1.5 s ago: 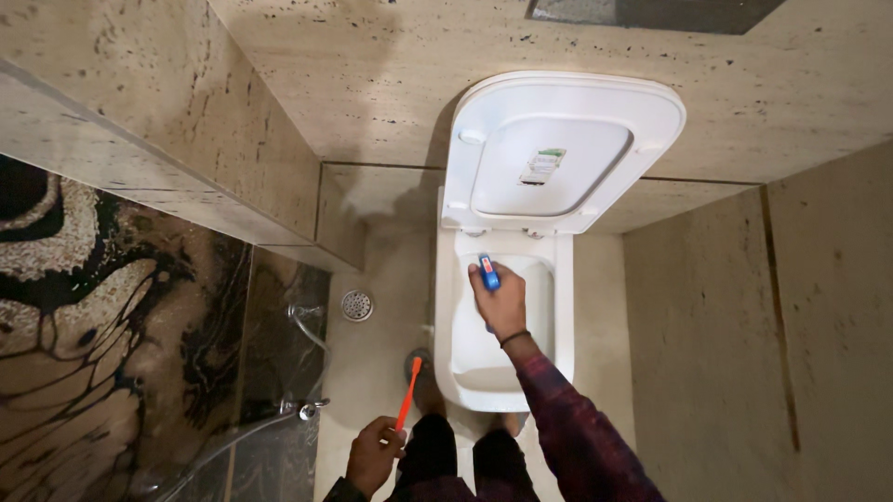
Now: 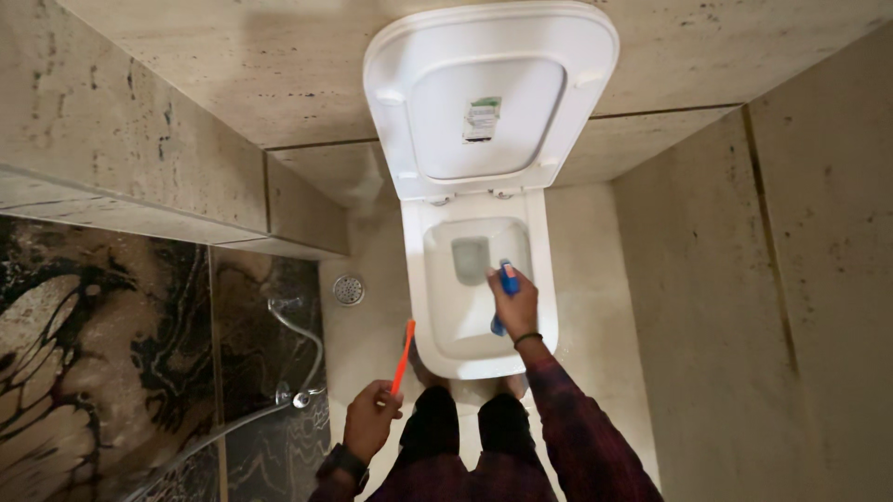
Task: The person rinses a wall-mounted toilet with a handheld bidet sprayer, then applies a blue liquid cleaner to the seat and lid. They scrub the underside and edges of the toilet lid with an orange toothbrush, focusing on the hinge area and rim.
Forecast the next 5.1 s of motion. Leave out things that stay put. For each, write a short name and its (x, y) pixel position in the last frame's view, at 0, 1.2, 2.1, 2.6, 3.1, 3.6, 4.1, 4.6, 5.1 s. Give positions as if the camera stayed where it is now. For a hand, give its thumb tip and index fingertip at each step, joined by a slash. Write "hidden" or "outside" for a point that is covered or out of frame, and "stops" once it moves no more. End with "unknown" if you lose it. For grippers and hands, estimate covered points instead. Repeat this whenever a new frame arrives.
blue spray bottle: (508, 284) (551, 302) (553, 283) (555, 270) (548, 280) (575, 269) (590, 257) (593, 229) (588, 208)
orange toothbrush: (402, 361) (487, 300) (469, 331) (465, 329) (456, 335) (463, 323) (461, 327) (445, 326) (446, 310)
left hand: (400, 394)/(395, 387) (481, 344)/(486, 319) (478, 352)/(478, 344) (469, 356)/(472, 348) (462, 362)/(463, 354) (471, 352)/(469, 345) (469, 358)/(468, 349) (454, 356)/(454, 346) (454, 341)/(454, 331)
right hand: (491, 272)/(495, 281) (553, 273)/(548, 279) (542, 265)/(544, 274) (542, 252)/(545, 261) (535, 262)/(539, 272) (561, 250)/(564, 256) (579, 238)/(571, 250) (579, 210)/(574, 224) (570, 189)/(565, 204)

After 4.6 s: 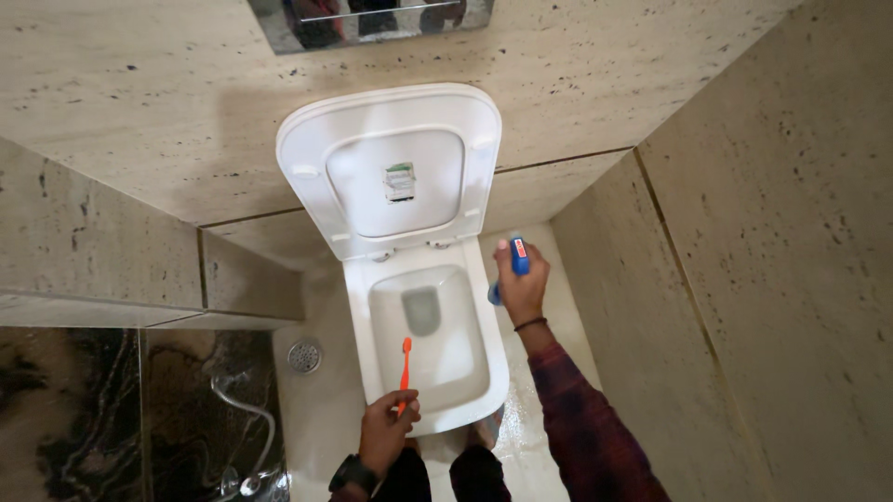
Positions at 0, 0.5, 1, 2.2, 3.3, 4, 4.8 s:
blue spray bottle: (518, 259) (504, 242) (467, 232) (348, 255) (364, 292) (385, 309) (412, 294)
orange toothbrush: (405, 375) (403, 359) (375, 368) (328, 373) (328, 353) (332, 349) (380, 306)
left hand: (416, 405)/(416, 395) (414, 389)/(414, 379) (388, 398)/(388, 388) (340, 400)/(341, 390) (328, 386)/(336, 376) (332, 376)/(340, 366) (417, 343)/(394, 311)
right hand: (501, 244)/(501, 257) (483, 227)/(485, 240) (442, 212)/(453, 235) (320, 244)/(349, 253) (336, 283)/(361, 299) (357, 301)/(380, 308) (394, 270)/(398, 271)

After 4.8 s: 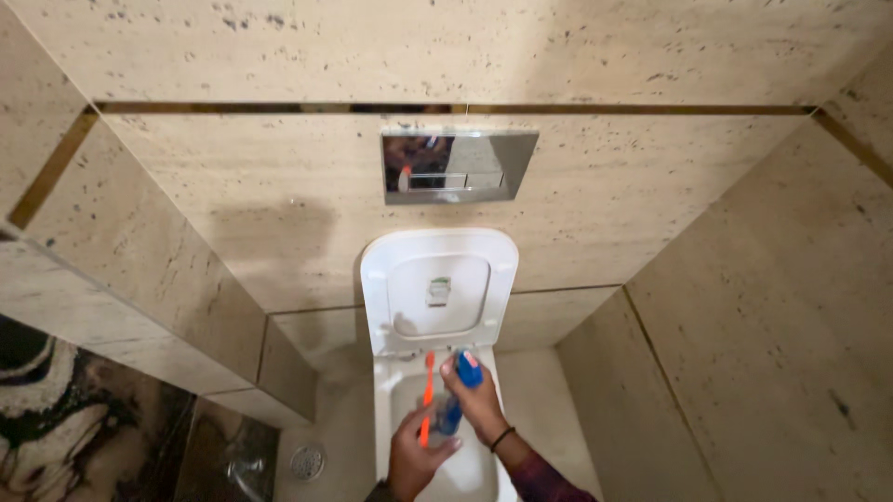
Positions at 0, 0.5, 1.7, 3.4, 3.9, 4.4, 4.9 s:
blue spray bottle: (459, 389) (477, 384) (498, 334) outside hidden hidden hidden
orange toothbrush: (427, 399) (454, 407) (432, 370) hidden (429, 371) (366, 296) (370, 268)
left hand: (455, 438)/(437, 405) (479, 426)/(471, 412) (461, 417)/(443, 375) unknown
right hand: (447, 367)/(447, 369) (479, 349)/(463, 339) (504, 315)/(507, 296) outside (529, 278)/(530, 266) (430, 417)/(431, 412) (421, 454)/(424, 449)

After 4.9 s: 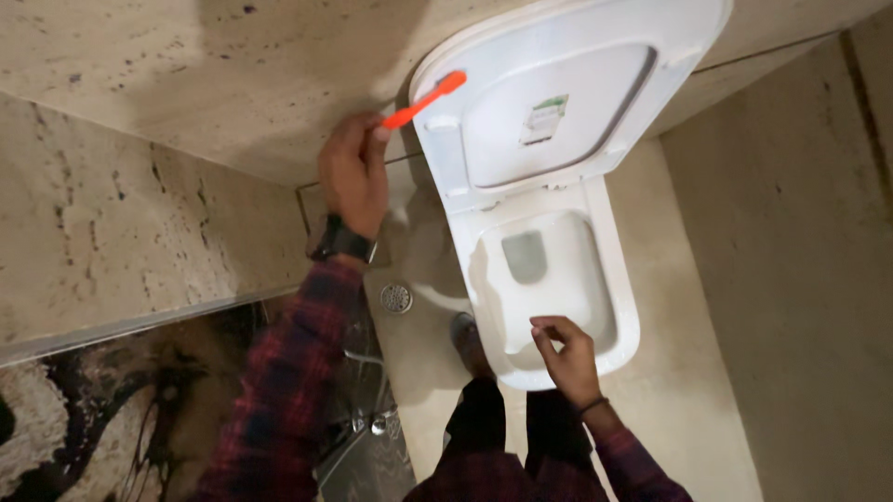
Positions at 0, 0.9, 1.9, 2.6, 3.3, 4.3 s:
orange toothbrush: (420, 103) (409, 120) (418, 132) (467, 107) (506, 106) (539, 97)
left hand: (380, 138)/(378, 136) (374, 137)/(371, 132) (384, 158)/(391, 140) (440, 158)/(440, 139) (477, 141)/(473, 136) (501, 133)/(499, 125)
right hand: (533, 330)/(533, 322) (540, 339)/(538, 331) (545, 353)/(544, 344) (566, 353)/(568, 337) (583, 304)/(584, 283) (581, 217)/(590, 175)

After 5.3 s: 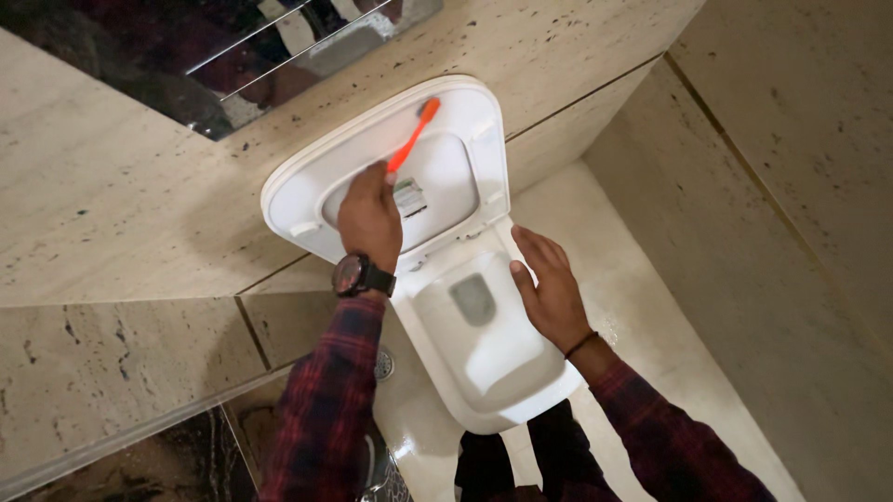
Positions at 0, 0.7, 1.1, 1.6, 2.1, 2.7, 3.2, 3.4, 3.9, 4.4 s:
orange toothbrush: (410, 139) (398, 156) (366, 164) (376, 151) (448, 118) (433, 139) (435, 152) (423, 136) (459, 142) (453, 145)
left hand: (392, 180)/(392, 167) (383, 195)/(384, 184) (357, 197)/(358, 195) (365, 184)/(363, 190) (422, 154)/(420, 158) (407, 171)/(406, 171) (410, 182)/(409, 186) (408, 174)/(409, 173) (429, 170)/(425, 174) (427, 168)/(424, 171)
right hand: (512, 263)/(513, 228) (513, 267)/(511, 238) (511, 269)/(507, 243) (512, 272)/(507, 248) (522, 281)/(520, 255) (525, 285)/(522, 262) (531, 285)/(528, 261) (531, 285)/(528, 261) (536, 289)/(533, 265) (538, 296)/(534, 273)

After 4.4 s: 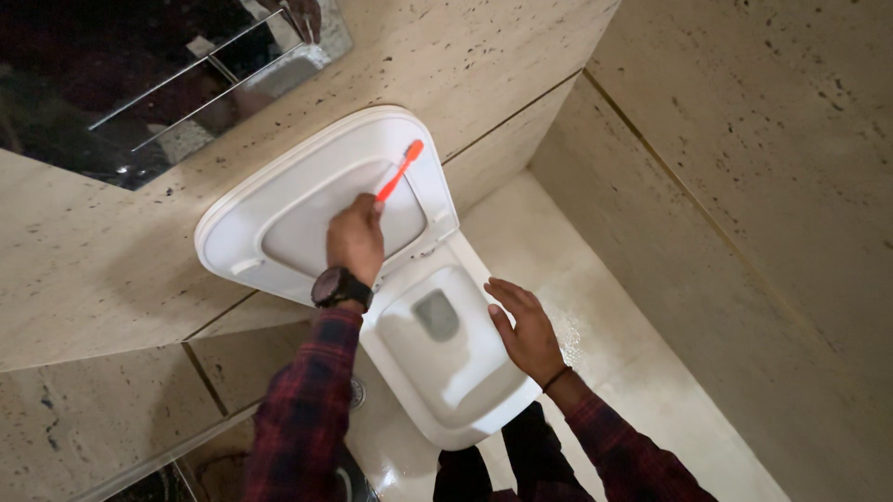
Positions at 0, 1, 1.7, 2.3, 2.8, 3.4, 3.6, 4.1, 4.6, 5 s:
orange toothbrush: (398, 173) (357, 183) (332, 211) (339, 194) (319, 169) (339, 179) (340, 188) (333, 184) (322, 217) (323, 237)
left hand: (374, 196)/(373, 199) (346, 219)/(347, 219) (339, 238)/(341, 238) (380, 208)/(378, 199) (409, 278)/(399, 272) (423, 229)/(411, 229) (415, 207)/(395, 208) (370, 178)/(336, 188) (355, 199)/(325, 231) (358, 216)/(332, 245)
right hand: (492, 309)/(487, 287) (448, 307)/(444, 289) (385, 280)/(381, 258) (374, 204)/(360, 193) (361, 169)/(354, 153) (377, 174)/(365, 165) (376, 185)/(367, 179) (373, 178)/(355, 174) (390, 182)/(360, 185) (400, 194)/(375, 196)

